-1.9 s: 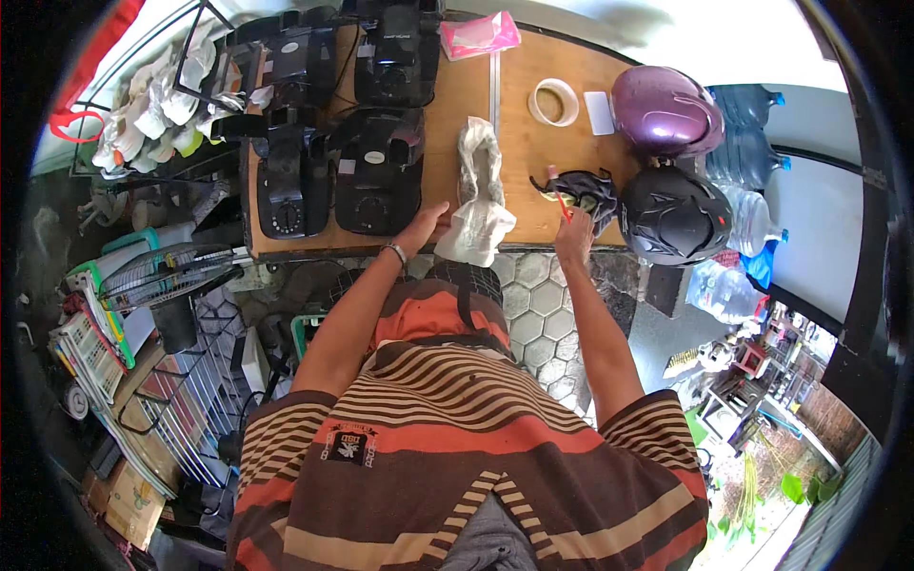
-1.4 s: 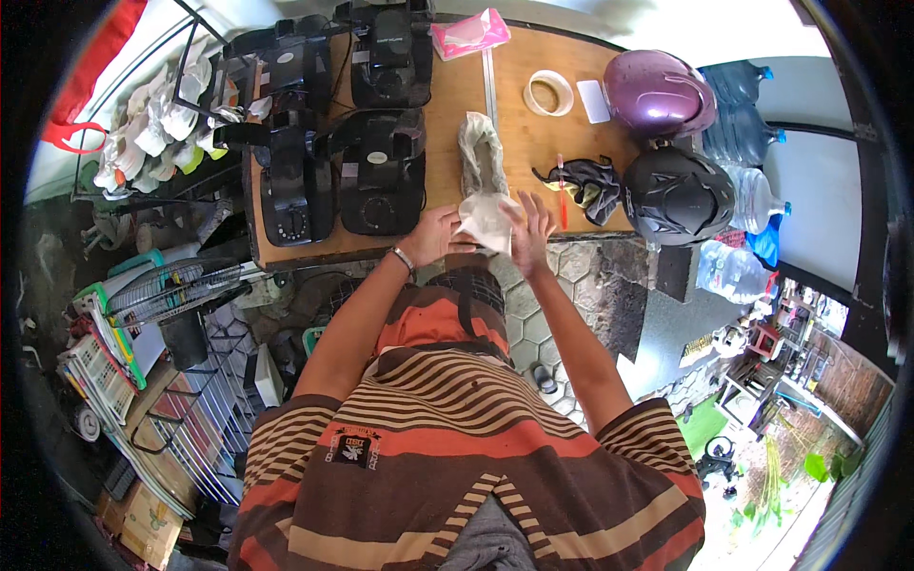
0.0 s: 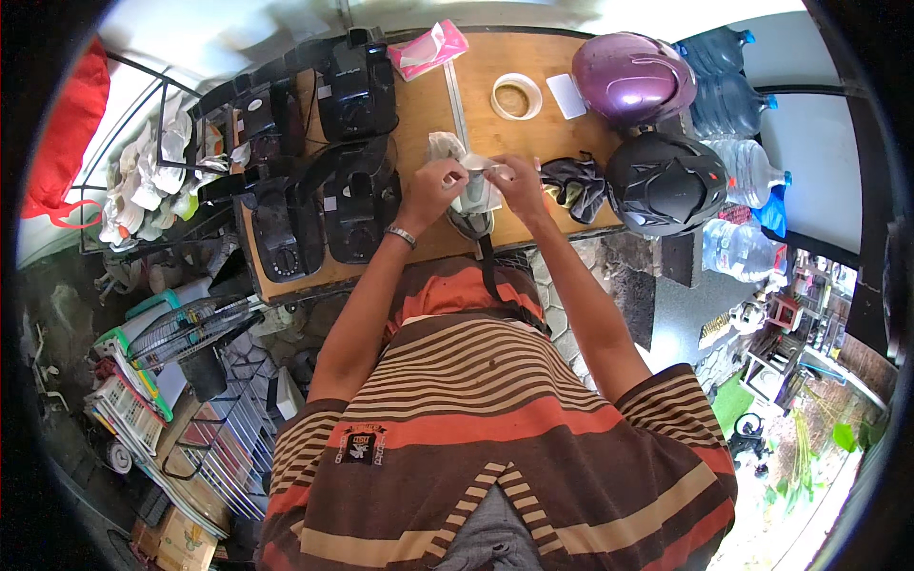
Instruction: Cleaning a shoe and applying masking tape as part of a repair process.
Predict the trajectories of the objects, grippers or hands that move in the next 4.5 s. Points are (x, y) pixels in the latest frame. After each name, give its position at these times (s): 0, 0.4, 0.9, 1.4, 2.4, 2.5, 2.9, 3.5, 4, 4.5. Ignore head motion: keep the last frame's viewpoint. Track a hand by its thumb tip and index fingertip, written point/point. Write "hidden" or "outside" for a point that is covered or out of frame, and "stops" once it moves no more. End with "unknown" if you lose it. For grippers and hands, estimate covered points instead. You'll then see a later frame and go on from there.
red toothbrush with pink head: (544, 203) (544, 203) (544, 203) (546, 169) (499, 203) (499, 210) (517, 184) (534, 119) (493, 189) (518, 154)
left hand: (466, 180)/(461, 174) (469, 183)/(463, 163) (471, 204)/(476, 177) (469, 206)/(480, 175) (469, 214)/(477, 191) (462, 215)/(468, 197) (444, 191)/(434, 184) (458, 206)/(457, 184) (454, 208)/(438, 195) (459, 215)/(447, 208)
right hand: (488, 172)/(490, 161) (487, 185)/(486, 176) (500, 220)/(502, 201) (549, 187)/(553, 181) (518, 215)/(517, 208) (518, 219)/(516, 211) (534, 190)/(528, 184) (551, 130)/(548, 125) (518, 184)/(508, 179) (544, 155)/(535, 150)

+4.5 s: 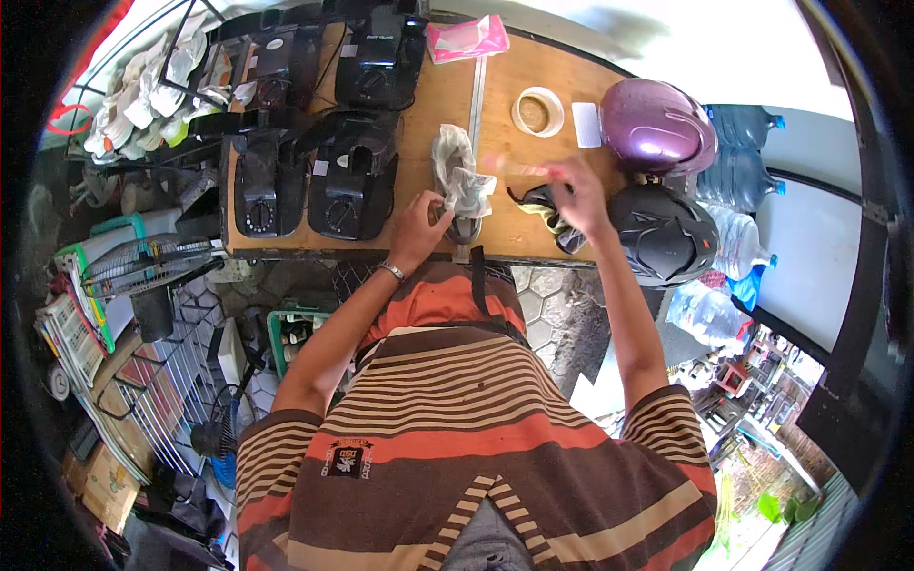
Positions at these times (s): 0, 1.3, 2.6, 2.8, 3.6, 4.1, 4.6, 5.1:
red toothbrush with pink head: (528, 170) (494, 197) (511, 201) (478, 230) (480, 226) (500, 212) (483, 235) (498, 236)
left hand: (451, 213)/(440, 202) (425, 231)/(410, 222) (454, 221)/(466, 214) (445, 217)/(463, 208) (329, 256)/(336, 250) stops
right hand: (554, 178)/(546, 171) (517, 191)/(506, 185) (515, 227)/(518, 217) (483, 251)/(486, 240) (492, 253)/(494, 240) (497, 235)/(502, 225) (492, 256)/(493, 246) (513, 258)/(513, 247)

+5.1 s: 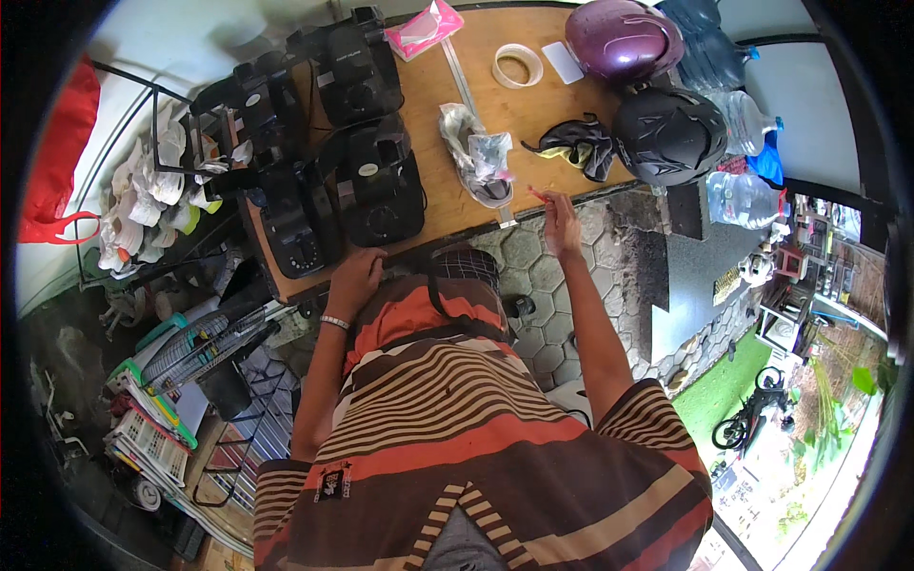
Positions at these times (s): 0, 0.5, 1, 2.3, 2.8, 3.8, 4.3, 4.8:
red toothbrush with pink head: (530, 188) (550, 158) (532, 133) (546, 141) stops
white tissue sheet: hidden hidden hidden (500, 221) (483, 151) (478, 149) (480, 211) (480, 209)
left hand: (380, 262)/(382, 256) (385, 267)/(386, 261) (384, 267)/(382, 262) (479, 214)/(473, 202) (470, 170)/(452, 148) (471, 184)/(470, 180) (465, 196)/(465, 199) (470, 195)/(462, 187)
right hand: (551, 203)/(547, 193) (563, 173)/(564, 166) (529, 123)/(536, 110) (527, 191)/(529, 189) (501, 127)/(512, 118) (494, 169)/(497, 154) (514, 220)/(506, 208) (493, 189)/(497, 182)

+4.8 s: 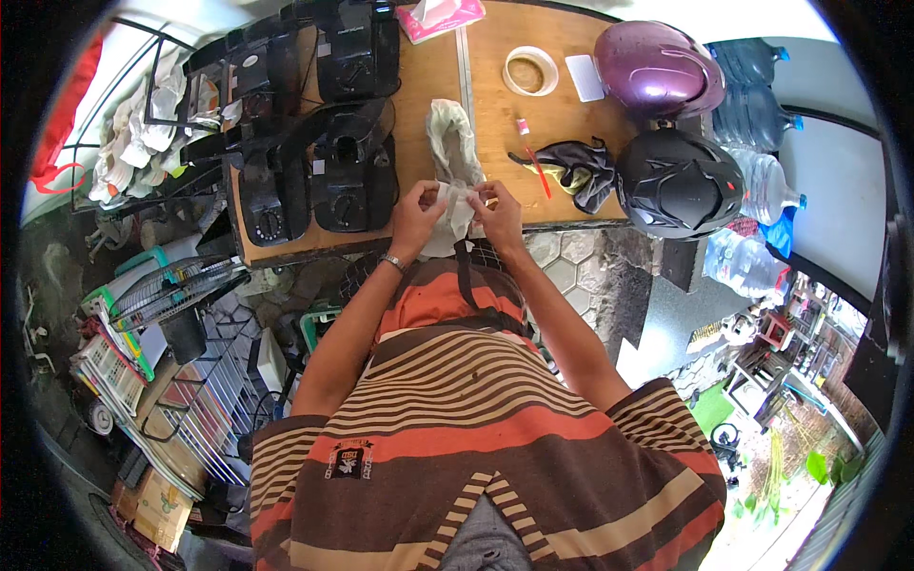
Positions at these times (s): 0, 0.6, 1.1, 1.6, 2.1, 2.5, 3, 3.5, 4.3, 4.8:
red toothbrush with pink head: (534, 158) (549, 148) (548, 82) (496, 152) (489, 185) (510, 190) (537, 182) (522, 190) stops
left hand: (445, 199)/(439, 188) (456, 210)/(453, 196) (461, 230)/(461, 204) (463, 237)/(465, 206) (463, 242)/(466, 209) (460, 242)/(466, 212) (420, 225)/(419, 204) (431, 244)/(426, 229) (442, 231)/(442, 217) (452, 223)/(445, 212)
right hand: (471, 197)/(478, 190) (551, 168)/(558, 159) (570, 90)/(570, 90) (533, 164)/(525, 154) (520, 195)/(510, 185) (530, 210)/(526, 198) (543, 208)/(545, 195) (507, 223)/(516, 201) (462, 220)/(474, 213) (459, 222)/(468, 215)

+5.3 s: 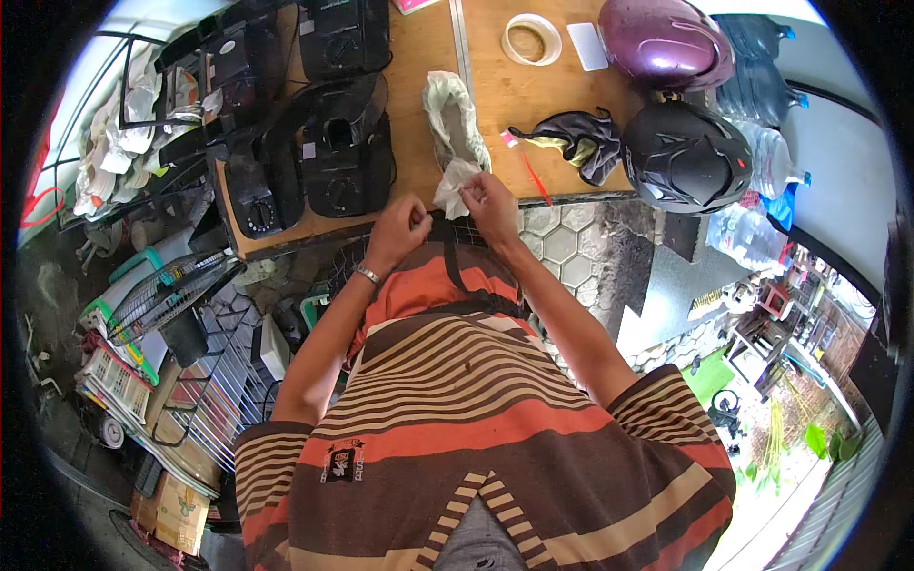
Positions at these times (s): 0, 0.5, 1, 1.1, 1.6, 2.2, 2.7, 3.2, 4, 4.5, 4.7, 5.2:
red toothbrush with pink head: (528, 168) (528, 168) (557, 65) (556, 50) (486, 166) (489, 173) (483, 194) (485, 194) (492, 213) (503, 168) (524, 153) (508, 157)
white tissue sheet: (456, 187) (459, 185) (456, 185) (456, 184) (458, 184) (457, 182) (458, 185) (458, 185) (461, 185) (466, 187) (467, 183) (465, 139)
left hand: (424, 216)/(422, 208) (447, 218)/(447, 205) (447, 229)/(453, 201) (451, 230)/(455, 199) (446, 238)/(456, 196) (450, 233)/(456, 196) (417, 216)/(418, 207) (424, 208)/(424, 202) (440, 202)/(445, 202) (442, 200)/(447, 204) (452, 193)/(458, 201) (428, 172)/(445, 175)
right hand: (461, 192)/(469, 187) (527, 169)/(542, 157) (566, 89)/(568, 84) (570, 66)/(570, 58) (516, 169)/(506, 156) (525, 187)/(505, 172) (517, 205)/(494, 194) (523, 205)/(499, 191) (519, 216)/(503, 207) (525, 181)/(518, 168) (539, 169)/(537, 155) (535, 168)/(530, 154)

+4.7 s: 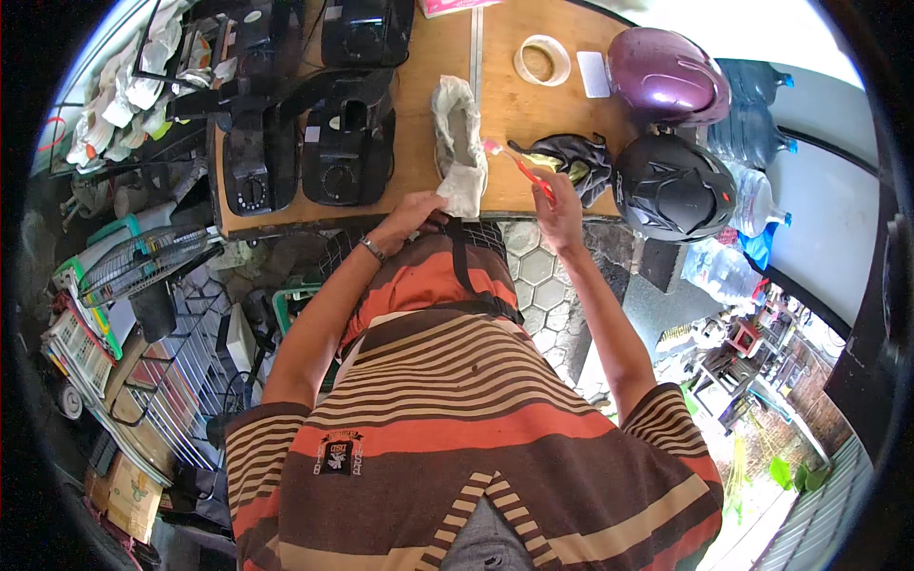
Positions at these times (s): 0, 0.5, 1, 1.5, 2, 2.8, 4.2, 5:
red toothbrush with pink head: (521, 168) (504, 170) (500, 191) (549, 133) (523, 90) (550, 125) stops
white tissue sheet: (461, 191) (468, 147) stops
left hand: (447, 198)/(451, 208) (428, 173)/(442, 179) (418, 177)/(428, 180) (396, 205)/(401, 202) (327, 248)/(331, 238) unknown
right hand: (535, 185)/(534, 171) (531, 183)/(529, 169) (527, 196)/(517, 185) (554, 151)/(559, 143) (506, 80)/(512, 66) (542, 263)/(541, 255) (525, 345)/(524, 339) (545, 336)/(541, 335)

